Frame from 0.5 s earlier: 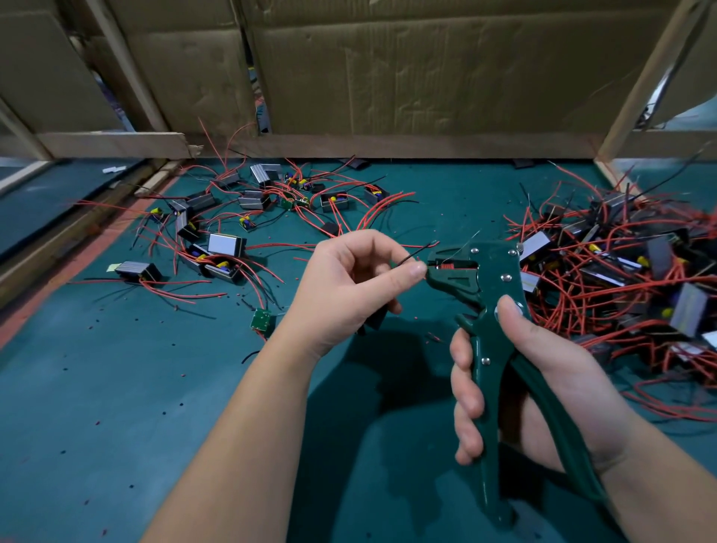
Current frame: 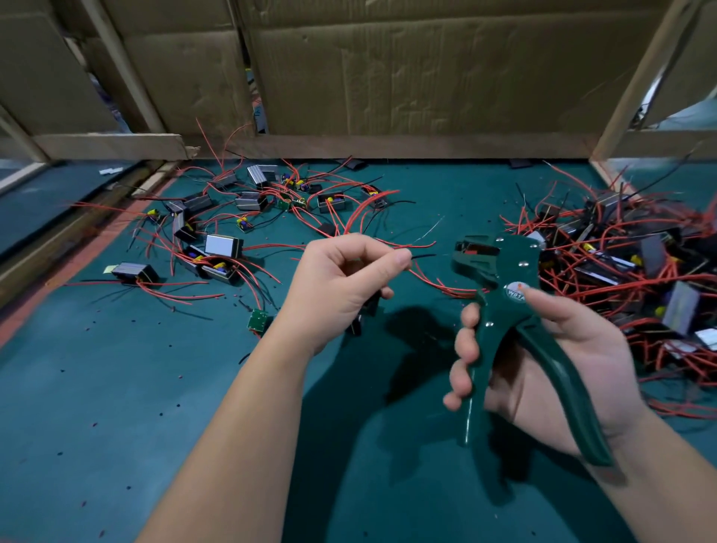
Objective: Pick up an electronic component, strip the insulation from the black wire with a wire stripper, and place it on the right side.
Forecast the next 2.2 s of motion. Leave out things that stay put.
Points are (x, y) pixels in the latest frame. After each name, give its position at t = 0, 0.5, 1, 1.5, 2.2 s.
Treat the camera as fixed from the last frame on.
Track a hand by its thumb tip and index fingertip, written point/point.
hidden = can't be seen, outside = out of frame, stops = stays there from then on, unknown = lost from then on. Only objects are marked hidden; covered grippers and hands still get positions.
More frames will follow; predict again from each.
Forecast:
green wire stripper: (504, 308) (489, 324) (496, 321) (504, 308) (500, 308)
left hand: (408, 255)/(403, 270) (408, 261)/(398, 275) (406, 267)/(395, 282) (337, 230)/(346, 252) (402, 304)/(375, 258)
right hand: (516, 289)/(459, 321) (489, 322)/(438, 348) (484, 297)/(458, 361) (524, 307)/(463, 315) (530, 322)/(444, 312)

